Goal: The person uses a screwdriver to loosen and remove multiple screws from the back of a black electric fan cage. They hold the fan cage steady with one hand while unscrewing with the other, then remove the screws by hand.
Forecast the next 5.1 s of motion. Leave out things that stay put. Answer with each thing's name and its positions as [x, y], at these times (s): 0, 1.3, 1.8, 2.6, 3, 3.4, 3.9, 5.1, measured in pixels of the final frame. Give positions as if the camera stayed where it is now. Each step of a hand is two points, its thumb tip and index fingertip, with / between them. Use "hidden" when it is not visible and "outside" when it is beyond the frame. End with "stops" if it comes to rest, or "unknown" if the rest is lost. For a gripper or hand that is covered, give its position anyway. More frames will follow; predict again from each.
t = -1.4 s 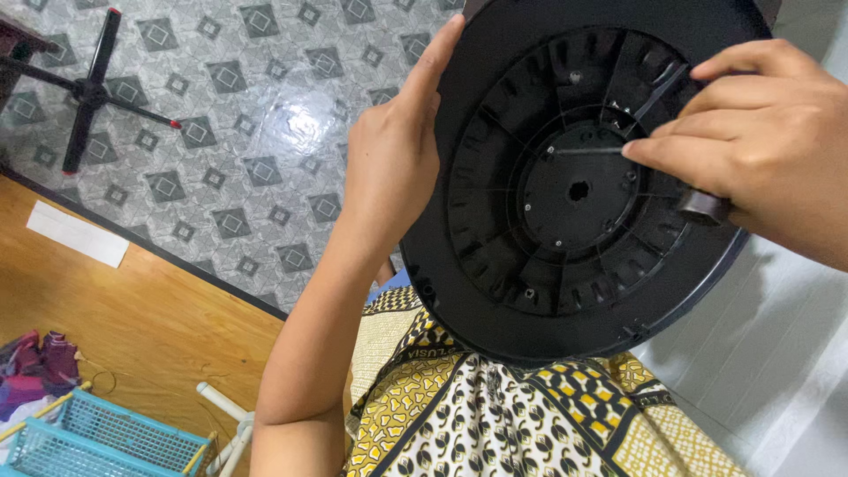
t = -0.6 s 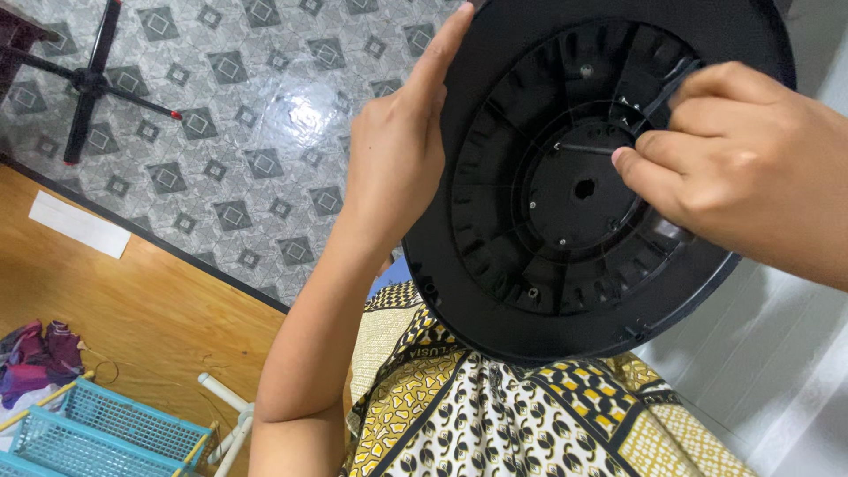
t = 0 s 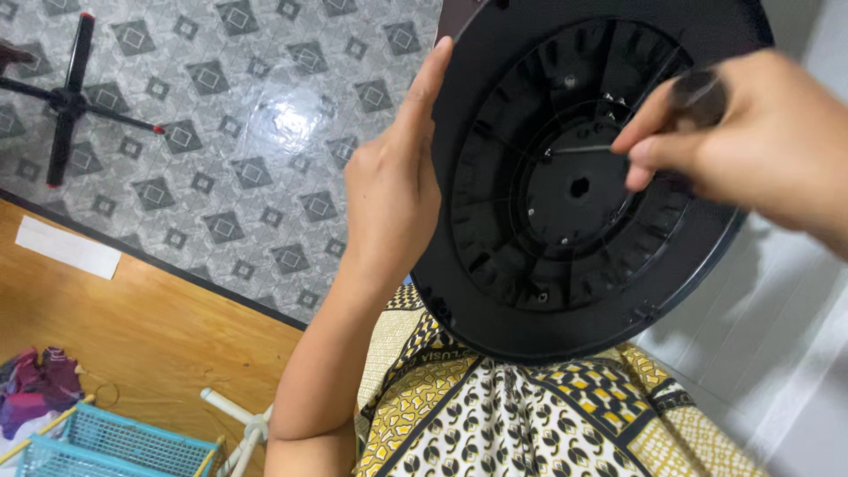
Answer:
round black plastic fan base: [586, 176] [580, 176] [584, 175] [580, 176] [580, 174] [584, 165] [592, 119] [572, 144]
T-handle screwdriver: [636, 143] [625, 155] [627, 167] [622, 163] [623, 163] [615, 152] [816, 168] [750, 171]
small silver screw: [547, 152] [549, 144] [554, 151] [547, 146] [548, 148] [542, 134] [580, 146] [580, 146]
left hand: [417, 130]/[431, 49] [431, 89]/[451, 14] [436, 113]/[463, 31] [431, 105]/[453, 23] [425, 112]/[450, 32] [400, 110]/[405, 41] [405, 190]/[360, 117] [513, 14]/outside
right hand: [643, 150]/[623, 148] [655, 168]/[630, 145] [669, 193]/[672, 185] [639, 170]/[640, 166] [665, 226]/[650, 186] [606, 162]/[620, 155] [788, 135]/[793, 125] [722, 149]/[731, 139]

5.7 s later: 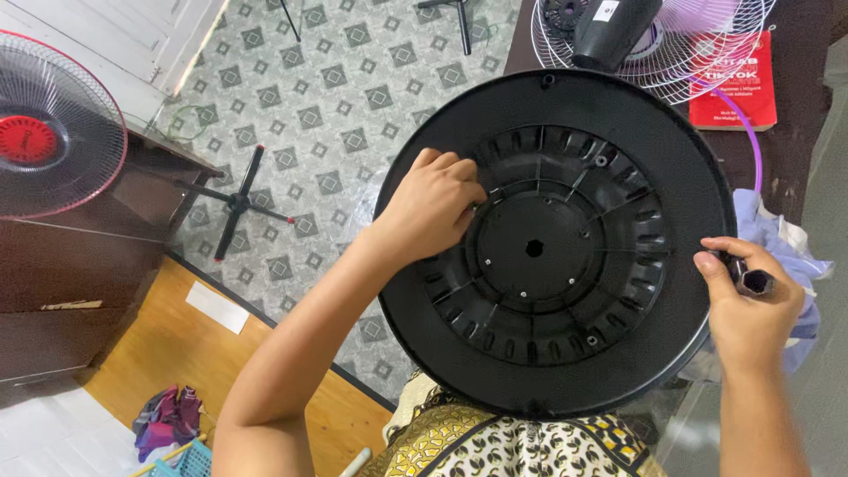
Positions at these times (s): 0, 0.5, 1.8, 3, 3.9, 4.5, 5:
round black plastic fan base: [550, 245] [547, 249] [544, 250] [541, 247] [539, 243] [498, 249] [473, 254]
T-handle screwdriver: [742, 274] [739, 272] [739, 285] [738, 282] [737, 276] [552, 235] [526, 227]
left hand: [469, 214]/[480, 202] [476, 200]/[480, 196] [476, 231]/[483, 222] [478, 240]/[489, 221] [393, 225]/[373, 173] [366, 247]/[340, 191] [366, 244]/[339, 191]
right hand: [700, 262]/[709, 252] [696, 262]/[703, 252] [695, 267]/[701, 258] [695, 264]/[703, 257] [695, 258]/[701, 244] [580, 269]/[559, 242] [570, 264]/[518, 230]

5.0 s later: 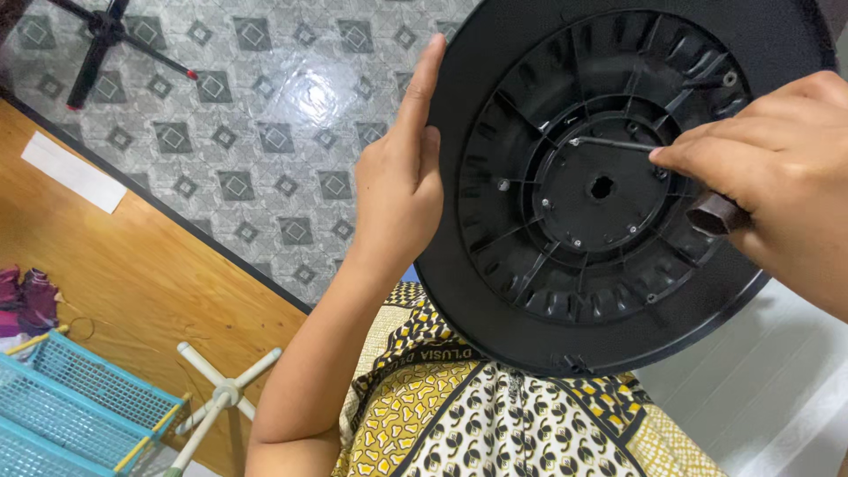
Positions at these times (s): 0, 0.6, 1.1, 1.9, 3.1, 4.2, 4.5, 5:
round black plastic fan base: [615, 179] [609, 178] [603, 179] [604, 181] [596, 163] [597, 178] stops
T-handle screwdriver: [666, 154] [663, 156] [666, 154] [661, 152] [652, 118] [634, 91] [639, 90] [640, 99]
small silver screw: [574, 142] [578, 141] [579, 139] [574, 139] [543, 111] [536, 119] [544, 123] [543, 119]
left hand: [428, 140]/[428, 43] [431, 134]/[430, 45] [428, 134]/[427, 43] [428, 133]/[426, 47] [405, 122]/[392, 26] [406, 129]/[392, 43] [410, 128]/[394, 47] [412, 130]/[403, 48]
right hand: [709, 209]/[664, 157] [707, 209]/[664, 160] [712, 208]/[673, 155] [698, 206]/[661, 157] [690, 172]/[597, 52] [654, 99]/[644, 52] [657, 114]/[672, 47] [660, 95]/[654, 64]

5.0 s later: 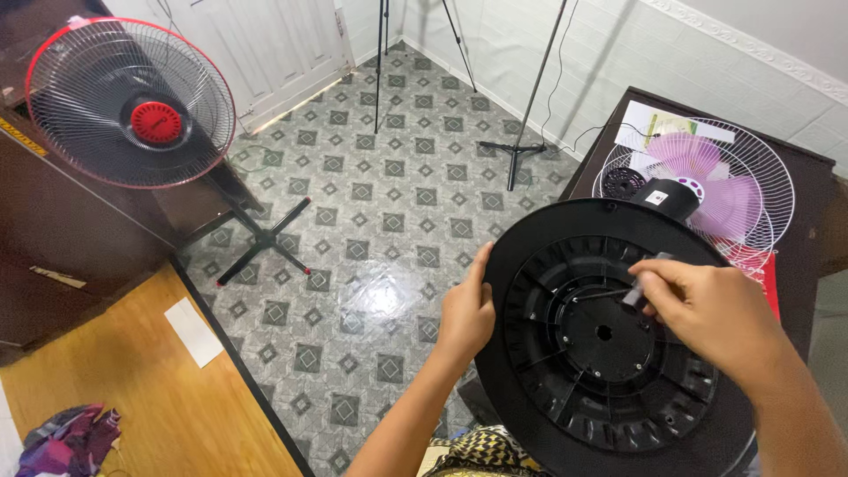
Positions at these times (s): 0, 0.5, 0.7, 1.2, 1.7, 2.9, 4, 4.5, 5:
round black plastic fan base: [613, 339] [616, 343] [618, 345] [613, 344] [623, 334] [623, 329] [629, 333] [627, 314] [622, 336]
T-handle screwdriver: [633, 289] [626, 286] [631, 282] [621, 293] [612, 253] [639, 278] [630, 295] [642, 285] [667, 321]
small silver screw: [574, 299] [577, 300] [578, 302] [576, 296] [585, 292] [590, 291] [592, 297] [583, 285] [599, 312]
left hand: [485, 290]/[486, 243] [487, 286]/[489, 240] [490, 287]/[492, 239] [486, 284]/[487, 237] [490, 277]/[494, 232] [490, 274]/[494, 227] [498, 278]/[504, 229] [488, 285]/[489, 232] [510, 267]/[529, 222]
right hand: [644, 287]/[639, 271] [640, 293]/[646, 268] [636, 295]/[653, 253] [641, 298]/[633, 271] [625, 282]/[635, 241] [624, 279]/[629, 258] [644, 312]/[620, 290] [628, 299]/[615, 295] [699, 341]/[663, 316]

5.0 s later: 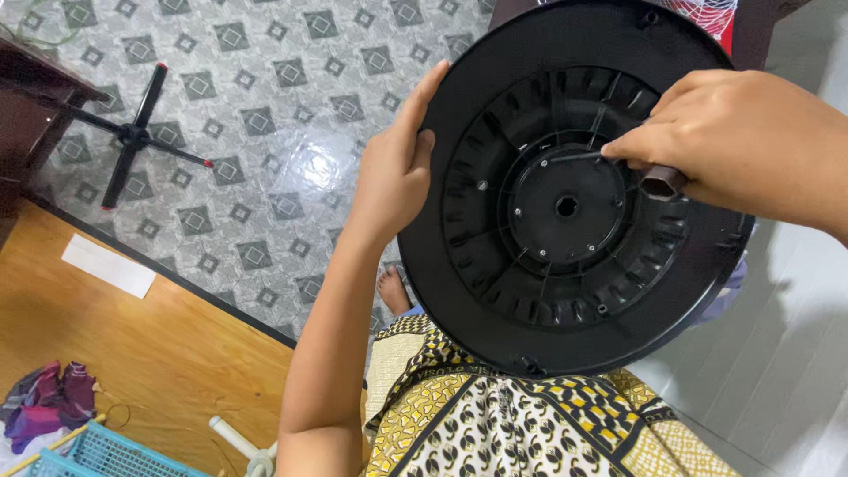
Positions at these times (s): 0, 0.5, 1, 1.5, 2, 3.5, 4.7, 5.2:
round black plastic fan base: [572, 192] [576, 191] [573, 191] [577, 190] [576, 187] [596, 191] [587, 188] [583, 184]
T-handle screwdriver: [620, 158] [617, 161] [626, 169] [625, 170] [619, 150] [659, 213] [620, 169] [623, 171]
small silver screw: [543, 163] [551, 163] [551, 166] [555, 168] [553, 160] [562, 155] [549, 158] [548, 159]
left hand: [427, 138]/[436, 66] [443, 128]/[455, 52] [442, 130]/[456, 55] [443, 137]/[461, 59] [444, 135]/[459, 57] [441, 146]/[447, 77] [436, 154]/[435, 78] [435, 157]/[432, 82]
right hand: [656, 172]/[616, 152] [653, 181]/[614, 155] [672, 205]/[618, 167] [639, 192]/[605, 181] [614, 134]/[624, 64] [677, 228]/[689, 199] [655, 214]/[608, 167] [656, 215]/[609, 170]

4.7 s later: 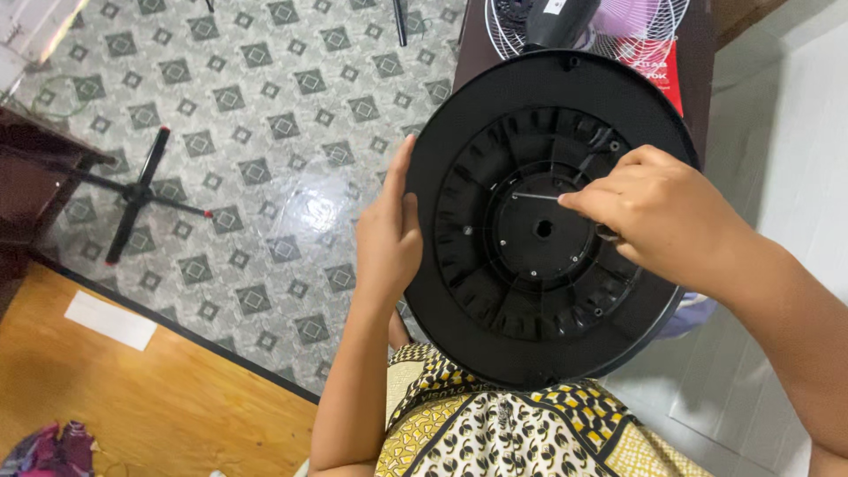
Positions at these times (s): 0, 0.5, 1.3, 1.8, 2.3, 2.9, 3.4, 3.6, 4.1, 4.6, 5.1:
round black plastic fan base: [549, 221] [545, 218] [545, 220] [531, 215] [546, 203] [540, 208] [541, 194] [534, 208] [535, 197] stops
T-handle screwdriver: [578, 203] [581, 204] [576, 201] [589, 194] [593, 189] [545, 252] [574, 243] [578, 243] [545, 215] stops
small silver screw: [514, 195] [513, 195] [525, 202] [519, 203] [519, 195] [503, 245] [508, 232] [493, 239] [482, 211] stops
left hand: [411, 196]/[404, 132] [411, 198]/[403, 133] [421, 204]/[418, 139] [410, 221]/[396, 156] [421, 245]/[403, 183] [432, 151]/[421, 119] [413, 158]/[400, 92] [437, 142]/[426, 87] [481, 96]/[485, 41] [483, 94]/[471, 62] [480, 91]/[460, 80]
right hand: [613, 241]/[566, 202] [614, 242]/[567, 204] [619, 223]/[600, 212] [582, 192]/[581, 185] [577, 192]/[580, 190] [572, 270]/[565, 261] [563, 250]/[563, 249] [562, 240]/[558, 235] [580, 233]/[542, 211] [576, 231]/[531, 215] [575, 235]/[542, 217]

